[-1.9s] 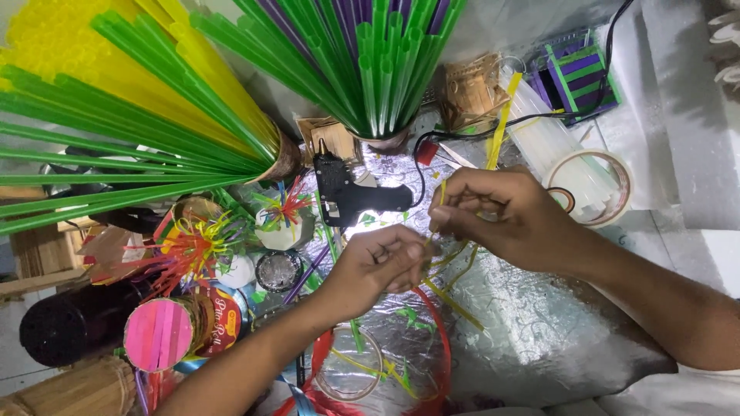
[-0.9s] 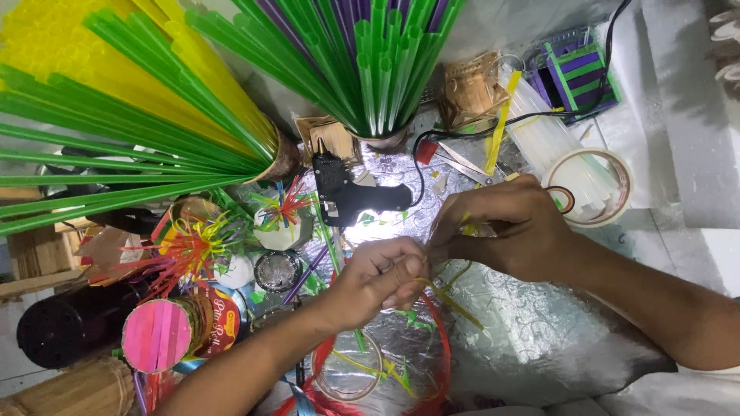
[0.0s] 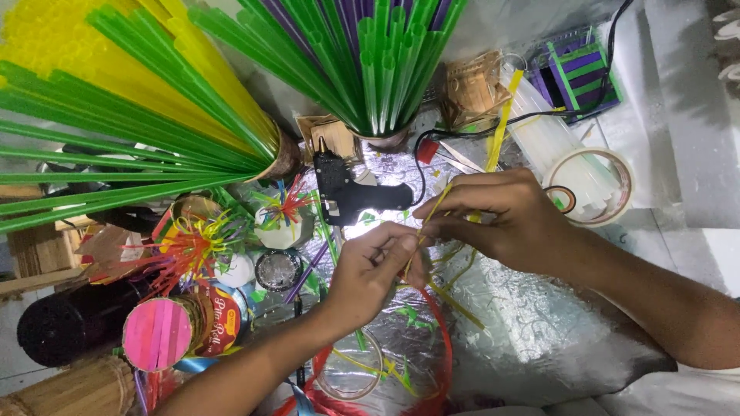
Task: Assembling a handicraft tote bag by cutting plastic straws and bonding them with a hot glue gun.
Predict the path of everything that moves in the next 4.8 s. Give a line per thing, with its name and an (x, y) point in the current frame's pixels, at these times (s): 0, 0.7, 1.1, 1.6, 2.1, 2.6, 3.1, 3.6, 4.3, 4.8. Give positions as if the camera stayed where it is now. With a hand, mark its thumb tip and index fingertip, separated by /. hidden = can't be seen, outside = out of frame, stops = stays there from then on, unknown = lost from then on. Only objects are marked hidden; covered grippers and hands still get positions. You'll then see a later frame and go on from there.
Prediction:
left hand: (413, 242)/(430, 244) (420, 248)/(433, 254) (425, 254)/(442, 246) (418, 260)/(440, 257) (424, 251)/(437, 260) (416, 248)/(431, 251) (416, 247)/(431, 259) (413, 245)/(429, 259) (414, 251)/(429, 267) (420, 258)/(425, 281)
right hand: (429, 225)/(420, 222) (424, 227)/(408, 223) (425, 220)/(422, 224) (435, 227)/(430, 233) (432, 226)/(425, 227) (429, 228)/(423, 234) (432, 229)/(423, 236) (427, 234)/(422, 228) (438, 230)/(432, 231) (437, 242)/(443, 241)

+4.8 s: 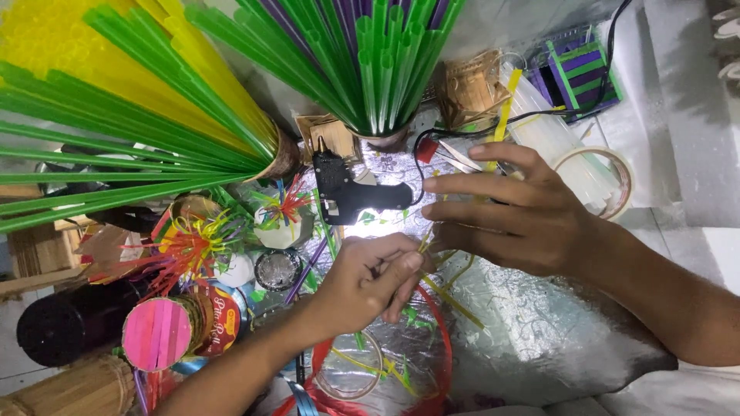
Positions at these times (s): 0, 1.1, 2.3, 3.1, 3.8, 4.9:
thin yellow straw strip: (423, 244) (420, 246) (422, 263) (419, 266) (418, 276) (421, 255)
left hand: (419, 258)/(424, 280) (405, 252)/(414, 253) (391, 255)/(409, 258) (376, 282)/(401, 295) (381, 264)/(410, 267) (389, 243)/(416, 267)
right hand: (436, 241)/(442, 240) (433, 251)/(427, 235) (433, 280)/(428, 260) (434, 272)/(425, 247) (418, 283)/(421, 268) (436, 258)/(433, 251)

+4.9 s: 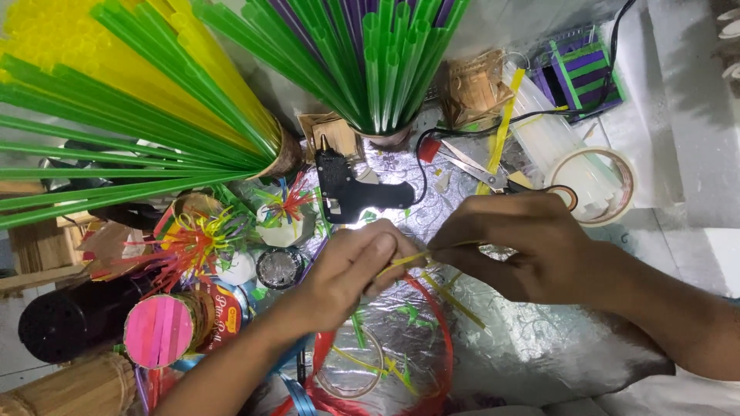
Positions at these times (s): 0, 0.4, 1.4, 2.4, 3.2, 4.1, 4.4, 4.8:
thin yellow straw strip: (423, 254) (426, 284) (422, 258) (429, 271) (428, 248) (426, 252) (423, 250) (436, 287)
left hand: (391, 242)/(418, 266) (414, 301)/(404, 315) (414, 267)/(399, 278) (416, 283)/(418, 283) (413, 255)/(413, 245) (397, 260)/(407, 266) (400, 264)/(408, 268) (418, 309)/(414, 311)
right hand: (439, 257)/(435, 250) (453, 275)/(436, 267) (440, 250)/(435, 253) (456, 288)/(446, 275) (456, 227)/(448, 238) (441, 238)/(433, 247) (441, 233)/(440, 253) (449, 283)/(443, 283)

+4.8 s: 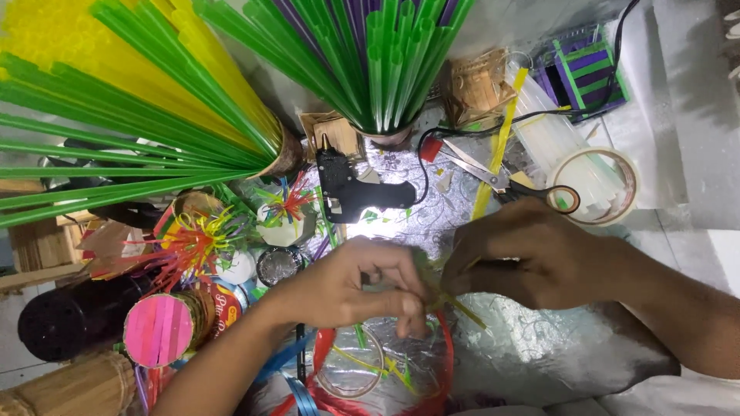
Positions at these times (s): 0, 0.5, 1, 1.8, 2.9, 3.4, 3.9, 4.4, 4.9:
thin yellow straw strip: (438, 289) (434, 268) (426, 239) (422, 240) (416, 227) (416, 220) (434, 250) (435, 256) (436, 248)
left hand: (420, 311)/(416, 312) (429, 311)/(426, 315) (414, 252)/(417, 247) (415, 252)/(404, 259) (413, 244)/(421, 248) (414, 243)/(417, 241) (416, 259)/(427, 265) (414, 262)/(422, 277) (414, 257)/(422, 268)
right hand: (452, 285)/(446, 284) (448, 298)/(440, 299) (448, 226)/(439, 232) (432, 237)/(426, 237) (447, 218)/(439, 212) (452, 217)/(457, 197) (447, 245)/(430, 242) (446, 245)/(438, 253) (446, 231)/(446, 241)

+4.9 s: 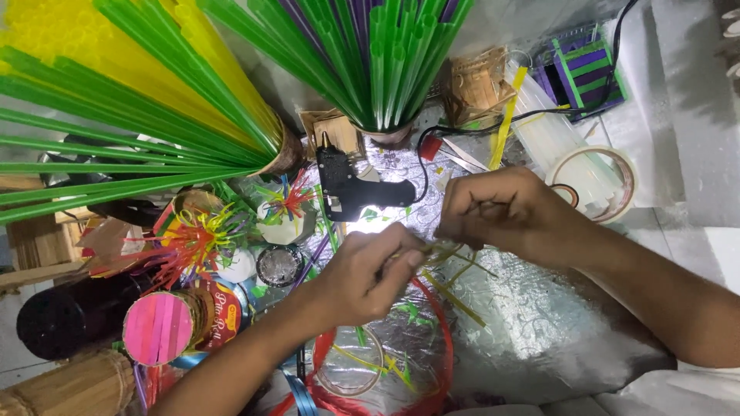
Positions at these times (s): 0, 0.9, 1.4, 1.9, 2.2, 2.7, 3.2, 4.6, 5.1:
thin yellow straw strip: (435, 246) (421, 231) (422, 229) (428, 234) (432, 231) (433, 225) (427, 216) (421, 230) (421, 229)
left hand: (413, 255)/(421, 266) (411, 243)/(425, 248) (402, 237)/(420, 237) (405, 246)/(430, 236) (418, 253)/(428, 219) (419, 242)/(419, 242) (423, 248)/(432, 236) (410, 241)/(416, 252) (409, 238)/(417, 249)
right hand: (445, 229)/(445, 239) (430, 243)/(419, 230) (437, 236)/(427, 223) (447, 227)/(439, 225) (448, 229)/(437, 223) (433, 232)/(433, 230) (439, 224)/(431, 208) (465, 236)/(450, 219) (464, 235)/(457, 223)

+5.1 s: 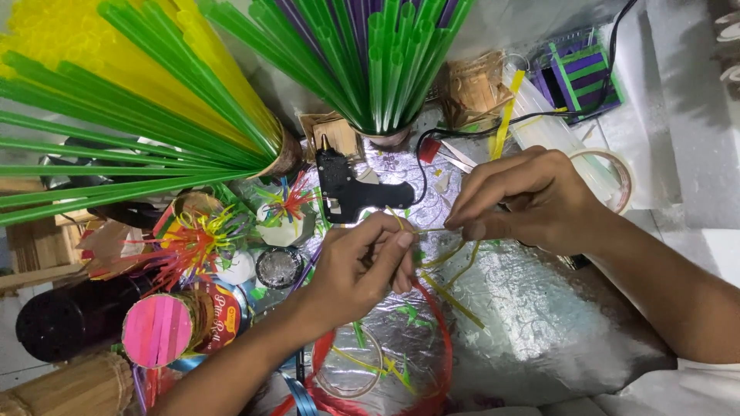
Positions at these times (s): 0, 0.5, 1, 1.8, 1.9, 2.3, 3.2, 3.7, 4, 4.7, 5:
thin yellow straw strip: (421, 231) (421, 224) (417, 234) (419, 247) (421, 247) (421, 251) (417, 248) (417, 235) (417, 238) (424, 234) (424, 228)
left hand: (408, 240)/(417, 251) (404, 239)/(412, 243) (413, 242)/(418, 258) (420, 255)/(419, 275) (416, 252)/(415, 272) (415, 256)/(414, 275) (411, 256)/(410, 273) (405, 249)/(401, 263) (405, 248)/(412, 256) (414, 249)/(420, 250) (415, 247)/(417, 234)
right hand: (463, 237)/(456, 225) (456, 246)/(440, 207) (439, 240)/(423, 226) (435, 259)/(428, 246) (435, 257)/(426, 241) (437, 261)/(431, 240) (437, 259)/(433, 246) (444, 231)/(439, 221) (445, 240)/(441, 234) (447, 241)/(423, 223) (450, 218)/(436, 213)

